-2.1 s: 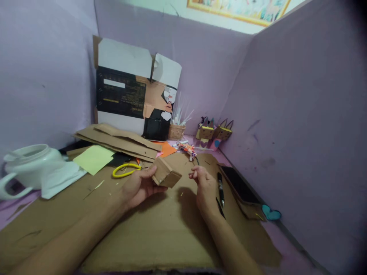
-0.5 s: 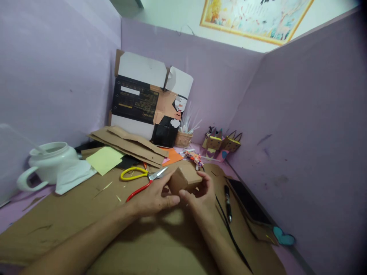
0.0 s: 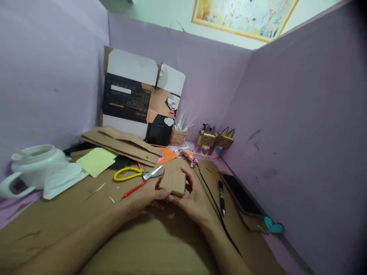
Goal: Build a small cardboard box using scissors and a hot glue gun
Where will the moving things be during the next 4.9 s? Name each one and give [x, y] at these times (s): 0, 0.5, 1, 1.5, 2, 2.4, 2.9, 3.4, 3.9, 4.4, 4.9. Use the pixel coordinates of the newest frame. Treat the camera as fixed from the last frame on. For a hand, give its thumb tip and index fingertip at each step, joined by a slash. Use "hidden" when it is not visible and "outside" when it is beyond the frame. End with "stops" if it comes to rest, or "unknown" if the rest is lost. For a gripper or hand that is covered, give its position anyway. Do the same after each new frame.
small cardboard box: [174, 182] [167, 191] [166, 190] [167, 190] [168, 190] [168, 191] [168, 191] [167, 192] [170, 188] [169, 188] [173, 180]
left hand: [172, 188]/[172, 175] [163, 204]/[167, 174] [168, 203]/[168, 179] [166, 202]/[167, 177] [164, 202]/[167, 172] [169, 205]/[169, 177] [166, 207]/[167, 178] [161, 205]/[169, 177] [166, 204]/[166, 172] [162, 204]/[168, 176] [174, 197]/[168, 168]
right hand: [168, 198]/[180, 169] [167, 205]/[173, 175] [166, 201]/[170, 175] [167, 202]/[170, 178] [167, 207]/[173, 172] [163, 205]/[168, 176] [165, 208]/[173, 171] [165, 206]/[174, 174] [165, 199]/[180, 171] [164, 202]/[175, 170] [184, 186]/[177, 167]

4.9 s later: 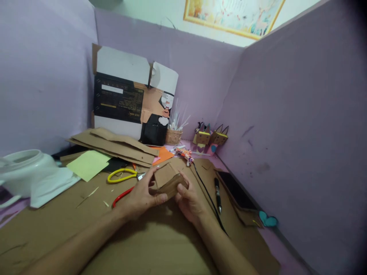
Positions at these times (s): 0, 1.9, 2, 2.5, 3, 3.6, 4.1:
small cardboard box: [169, 180] [186, 184] [185, 186] [182, 192] [183, 195] [183, 192] [182, 190]
scissors with red and yellow handles: [131, 179] hidden [141, 182] [145, 188] [145, 189] [145, 189] hidden
right hand: [179, 186]/[172, 167] [188, 205]/[183, 168] [187, 207]/[182, 169] [180, 215]/[178, 170] [179, 218]/[178, 172] [179, 216]/[178, 171] [179, 214]/[179, 172]

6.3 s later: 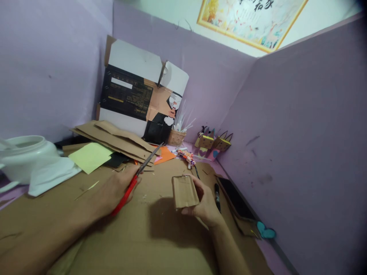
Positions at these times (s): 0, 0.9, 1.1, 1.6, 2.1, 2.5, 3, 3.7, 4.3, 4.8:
small cardboard box: [185, 192] [179, 199] [179, 198] [179, 197] [185, 192] [187, 188] [185, 188] stops
scissors with red and yellow handles: [134, 178] [143, 192] [143, 192] [141, 196] [135, 176] [140, 179] [145, 192] [143, 195] stops
left hand: [139, 182]/[142, 180] [141, 189]/[153, 181] [139, 190]/[150, 186] [136, 195]/[143, 199] [139, 176]/[144, 170] [143, 181]/[146, 178] [143, 190]/[156, 181] [137, 193]/[151, 184] [134, 191]/[144, 193] [135, 193]/[142, 195]
right hand: [182, 216]/[183, 176] [172, 220]/[176, 179] [173, 221]/[177, 178] [172, 221]/[175, 181] [186, 214]/[183, 177] [201, 203]/[184, 171] [192, 211]/[189, 168] [187, 214]/[191, 170] stops

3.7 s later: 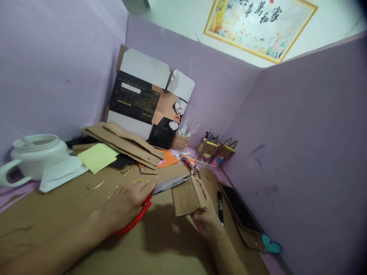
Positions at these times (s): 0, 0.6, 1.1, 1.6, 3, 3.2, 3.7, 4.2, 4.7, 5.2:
small cardboard box: [189, 197] [189, 196] [189, 196] [205, 187] [178, 203] [180, 201] [185, 191] [176, 199] [167, 194] [166, 195]
scissors with red and yellow handles: [148, 197] [145, 198] [146, 198] [144, 191] [148, 199] [148, 199] [126, 174] [118, 179] stops
left hand: [141, 195]/[155, 187] [139, 193]/[148, 195] [139, 195]/[146, 198] [145, 189]/[152, 188] [142, 196]/[153, 195] [143, 196]/[154, 194] [128, 175]/[127, 174] [152, 179]/[152, 170] [162, 203]/[166, 179] [166, 184]/[167, 179]
right hand: [191, 220]/[195, 175] [191, 219]/[194, 176] [191, 218]/[193, 176] [207, 202]/[202, 171] [176, 225]/[183, 183] [177, 224]/[186, 182] [187, 213]/[192, 174] [172, 221]/[182, 183] [181, 192]/[177, 180] [172, 191]/[172, 180]

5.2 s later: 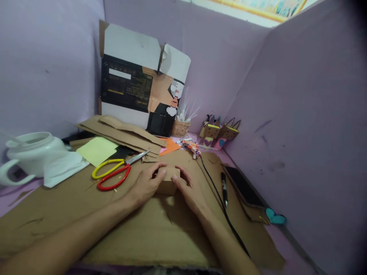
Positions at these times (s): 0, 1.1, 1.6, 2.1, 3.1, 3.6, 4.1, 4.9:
small cardboard box: [167, 181] [167, 180] [167, 180] [175, 172] [204, 162] [202, 162] [204, 162] [205, 167]
left hand: [166, 170]/[167, 166] [150, 156]/[151, 151] [141, 158]/[135, 155] [149, 167]/[145, 163] [182, 190]/[181, 194] [176, 185]/[180, 183] [146, 194]/[153, 178] [136, 241]/[152, 206]
right hand: [172, 176]/[173, 166] [178, 174]/[175, 165] [197, 167]/[200, 162] [174, 179]/[182, 159] [205, 164]/[214, 155] [203, 164]/[212, 155] [205, 163]/[214, 155] [208, 170]/[214, 161]

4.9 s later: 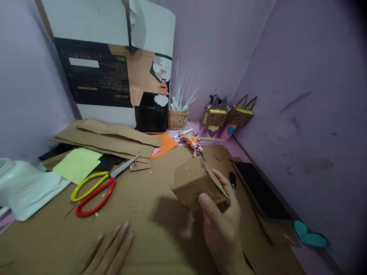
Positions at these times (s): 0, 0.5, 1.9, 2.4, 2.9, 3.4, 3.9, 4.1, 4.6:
small cardboard box: [198, 186] [168, 197] [160, 190] [162, 192] [161, 190] [164, 189] [163, 188] [163, 186] [160, 181]
left hand: [124, 274]/[136, 235] [139, 222]/[140, 180] [145, 174]/[146, 157] [156, 171]/[165, 171] [153, 168]/[163, 165] [157, 164]/[165, 155] [154, 206]/[158, 164] [159, 205]/[164, 180] [155, 201]/[159, 167]
right hand: [201, 194]/[212, 172] [163, 212]/[179, 177] [178, 186]/[181, 166] [170, 172]/[168, 160] [177, 171]/[169, 159] [174, 165]/[169, 153] [160, 214]/[171, 164] [157, 206]/[166, 171] [157, 212]/[168, 164]

